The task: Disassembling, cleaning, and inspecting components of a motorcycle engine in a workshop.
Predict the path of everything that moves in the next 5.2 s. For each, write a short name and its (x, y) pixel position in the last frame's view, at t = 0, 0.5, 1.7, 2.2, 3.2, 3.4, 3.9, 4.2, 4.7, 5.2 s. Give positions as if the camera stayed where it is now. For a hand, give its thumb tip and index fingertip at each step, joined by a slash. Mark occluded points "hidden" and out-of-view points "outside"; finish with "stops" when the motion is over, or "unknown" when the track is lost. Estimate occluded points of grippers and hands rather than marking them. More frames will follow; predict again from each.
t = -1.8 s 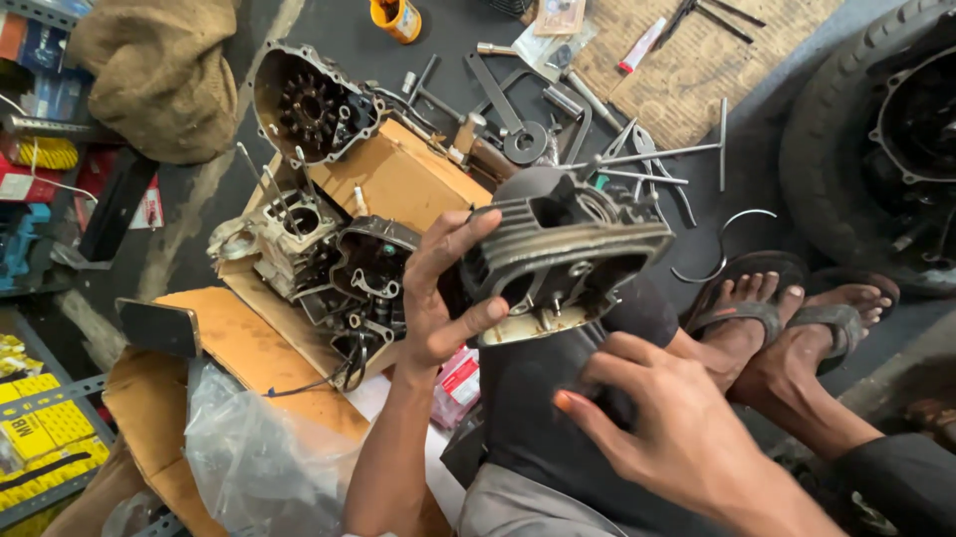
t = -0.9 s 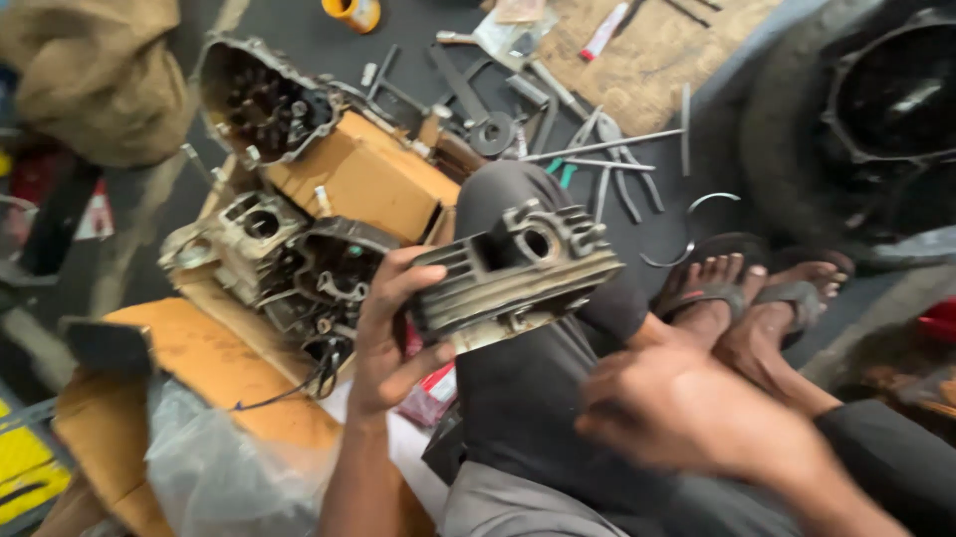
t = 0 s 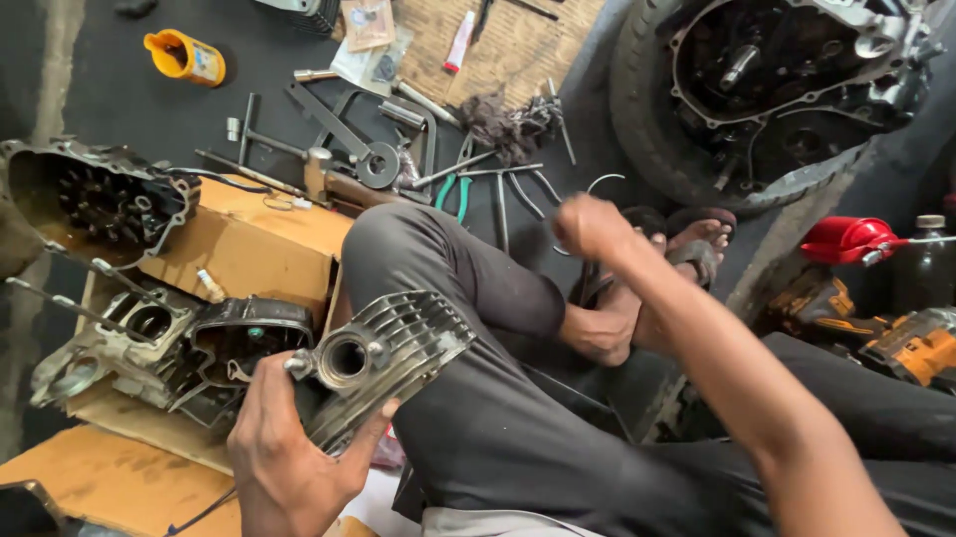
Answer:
finned metal cylinder head: (381, 362) (363, 333) (363, 391) (357, 388) (354, 396) (356, 394) (358, 399) (367, 385) (369, 390) (375, 388)
S-shaped thin metal scraper: (586, 201) (594, 198) (494, 291) (506, 283) (530, 267) (517, 274) (488, 290) (496, 307) (484, 303) (486, 290)
left hand: (388, 399)/(311, 357) (388, 363)/(304, 342) (401, 419)/(317, 379) (391, 418)/(312, 382) (389, 425)/(301, 382) (388, 426)/(302, 380) (395, 429)/(311, 390) (405, 415)/(317, 382) (403, 421)/(314, 383) (415, 418)/(328, 397)
right hand: (567, 237)/(563, 232) (603, 206)/(596, 199) (470, 443)/(426, 421) (478, 432)/(444, 395) (477, 412)/(457, 387) (476, 454)/(440, 417) (482, 444)/(442, 414) (474, 440)/(447, 416) (478, 438)/(445, 412) (469, 427)/(428, 407)

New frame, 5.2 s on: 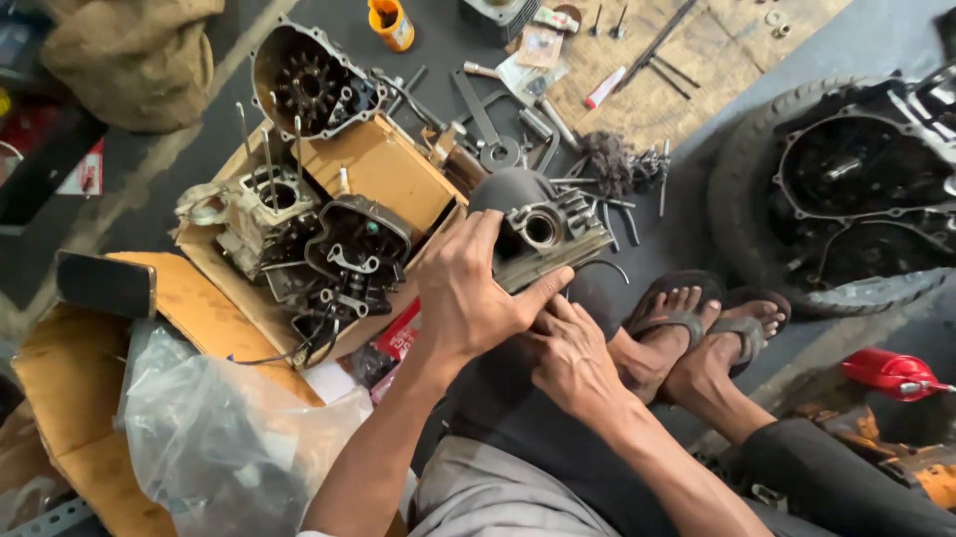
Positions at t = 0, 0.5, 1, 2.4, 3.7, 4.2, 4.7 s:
finned metal cylinder head: (548, 239) (554, 240) (550, 245) (591, 211) (586, 216) stops
S-shaped thin metal scraper: (589, 264) (604, 273) hidden (649, 241) (639, 241) (637, 226) (598, 266)
left hand: (569, 271)/(507, 235) (571, 270)/(511, 231) (568, 278)/(510, 234) (614, 239)/(552, 192) (600, 246)/(548, 195) stops
right hand: (538, 364)/(511, 333) (541, 374)/(519, 340) (577, 365)/(557, 323) (570, 329)/(560, 301) (575, 333)/(551, 293) (582, 327)/(558, 289) (544, 357)/(522, 317)

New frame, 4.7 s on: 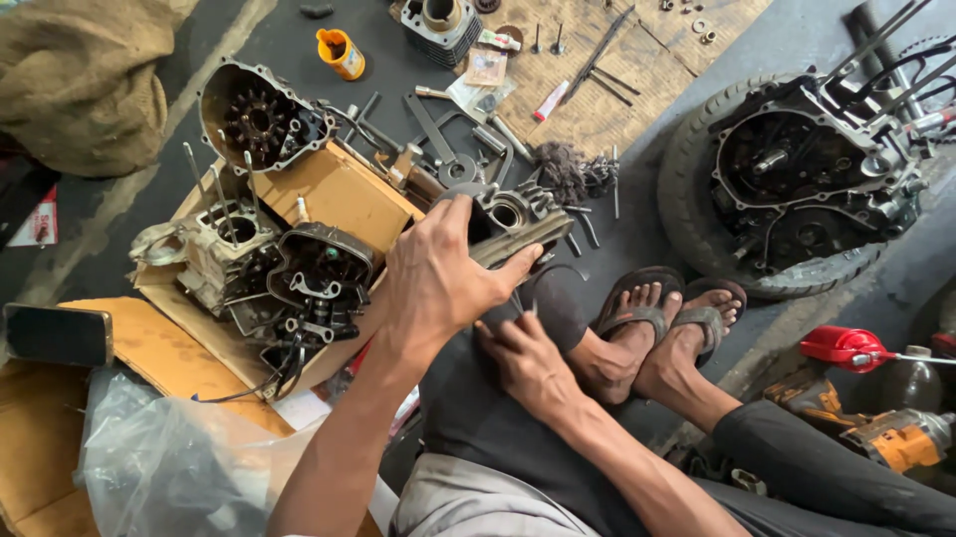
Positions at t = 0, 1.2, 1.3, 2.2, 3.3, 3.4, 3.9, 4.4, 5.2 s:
finned metal cylinder head: (515, 225) (520, 229) (517, 229) (542, 240) (553, 239) (558, 237) (566, 242) (555, 232) (543, 239)
S-shaped thin metal scraper: (547, 270) (593, 244) (578, 248) (621, 284) (610, 225) (615, 229) (604, 247) (599, 226) (595, 217)
left hand: (534, 249)/(478, 214) (539, 259)/(481, 224) (537, 257)/(477, 221) (562, 272)/(495, 224) (587, 252)/(558, 219) (583, 249)/(558, 210) (588, 258)/(558, 231) (578, 251)/(548, 224) (566, 257)/(543, 229)
right hand: (506, 364)/(479, 327) (525, 358)/(500, 320) (521, 363)/(492, 328) (556, 334)/(547, 309) (548, 325)/(533, 307) (548, 311)/(537, 290) (530, 356)/(509, 317) (548, 336)/(525, 304) (533, 336)/(511, 307)

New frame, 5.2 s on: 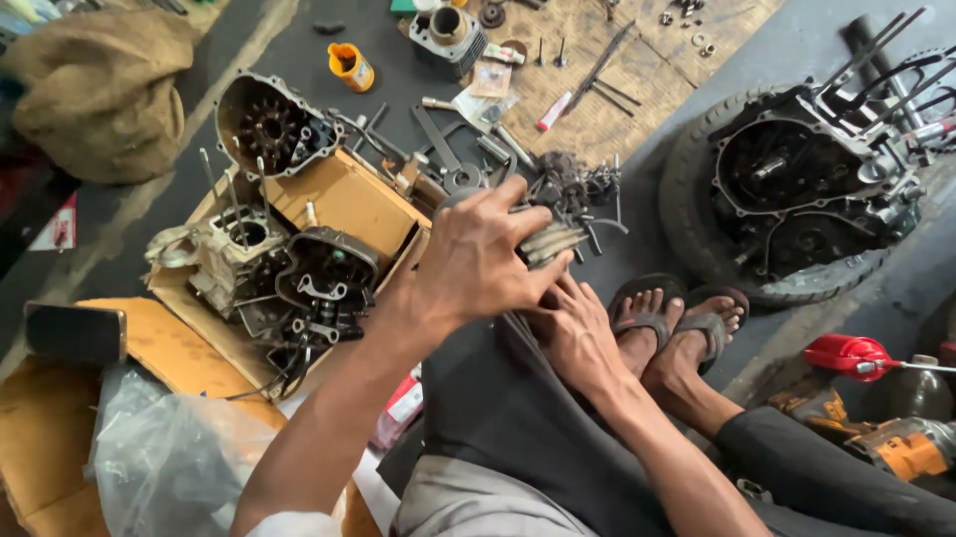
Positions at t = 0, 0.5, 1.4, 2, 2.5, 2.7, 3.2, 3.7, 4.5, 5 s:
S-shaped thin metal scraper: (596, 222) (604, 235) (606, 239) (604, 242) (605, 250) (582, 261) (595, 251) (574, 263) (568, 272) (585, 275)
right hand: (534, 339)/(513, 311) (534, 335)/(518, 298) (541, 338)/(514, 302) (530, 330)/(512, 301) (536, 340)/(509, 310) (524, 344)/(507, 304) (542, 337)/(509, 303) (526, 336)/(496, 311) (532, 345)/(506, 324) (524, 357)/(506, 317)

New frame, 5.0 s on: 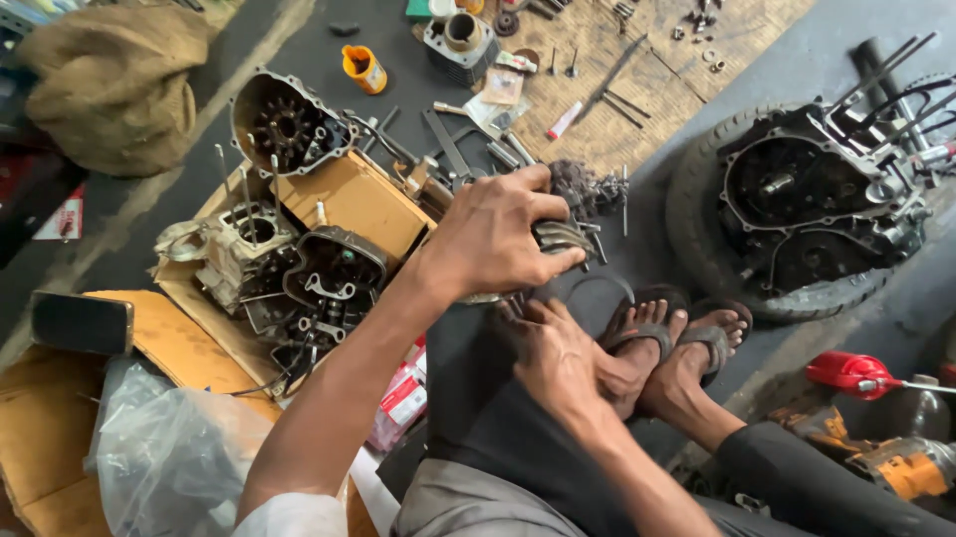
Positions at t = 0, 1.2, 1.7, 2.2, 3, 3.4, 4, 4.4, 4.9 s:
finned metal cylinder head: (550, 239) (473, 278) (464, 303) (448, 299) (488, 247) (501, 247) (522, 257) stops
S-shaped thin metal scraper: (589, 277) (624, 306) (616, 308) (607, 315) (567, 256) (564, 256) (581, 246) (591, 224) (593, 239)
left hand: (579, 262)/(562, 221) (477, 327)/(494, 286) (494, 390)/(457, 331) (496, 359)/(407, 321) (538, 226)/(479, 177) (546, 237)/(519, 204) (559, 220)/(545, 192) (559, 225)/(540, 197) (552, 220)/(540, 197)
right hand: (526, 358)/(509, 318) (631, 300)/(620, 293) (628, 299)/(617, 293) (620, 303)/(610, 299) (530, 328)/(495, 308) (563, 333)/(522, 311) (530, 336)/(503, 303) (537, 332)/(518, 301) (522, 342)/(502, 308)

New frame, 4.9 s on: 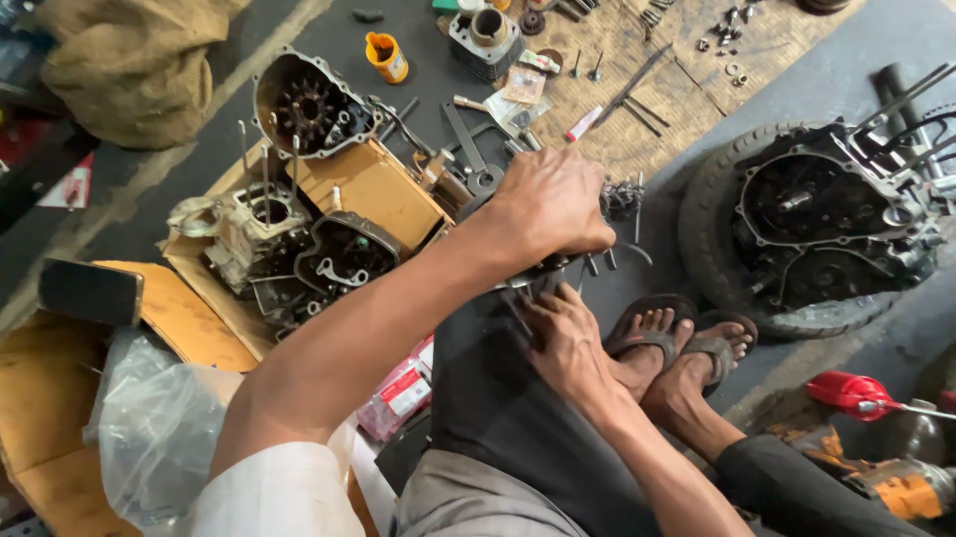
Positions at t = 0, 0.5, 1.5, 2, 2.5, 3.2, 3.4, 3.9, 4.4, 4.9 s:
finned metal cylinder head: (553, 257) (553, 258) (558, 269) (517, 240) (469, 264) (311, 268) (294, 295) (388, 348) (434, 294) (522, 253)
dark greasy rag: (620, 195) (620, 195) (620, 195) (620, 195) (589, 156) (456, 218) (428, 261) (642, 373) (639, 334) (637, 310)
S-shaped thin metal scraper: (624, 248) (628, 249) (633, 245) (624, 270) (615, 294) stops
left hand: (588, 225)/(577, 200) (587, 218)/(573, 199) (605, 224)/(588, 205) (545, 276)/(529, 189) (485, 305)/(455, 231) (345, 324)/(287, 228) (312, 367)/(238, 247) (418, 407)/(353, 278) (460, 348)/(420, 248) (555, 279)/(517, 208)
right hand: (537, 344)/(520, 307) (530, 337)/(535, 298) (532, 331)/(534, 305) (603, 277)/(604, 279) (586, 230)/(579, 193) (462, 287)/(431, 255) (485, 361)/(445, 328) (619, 410)/(589, 388) (617, 403)/(593, 383) (534, 336)/(552, 290)

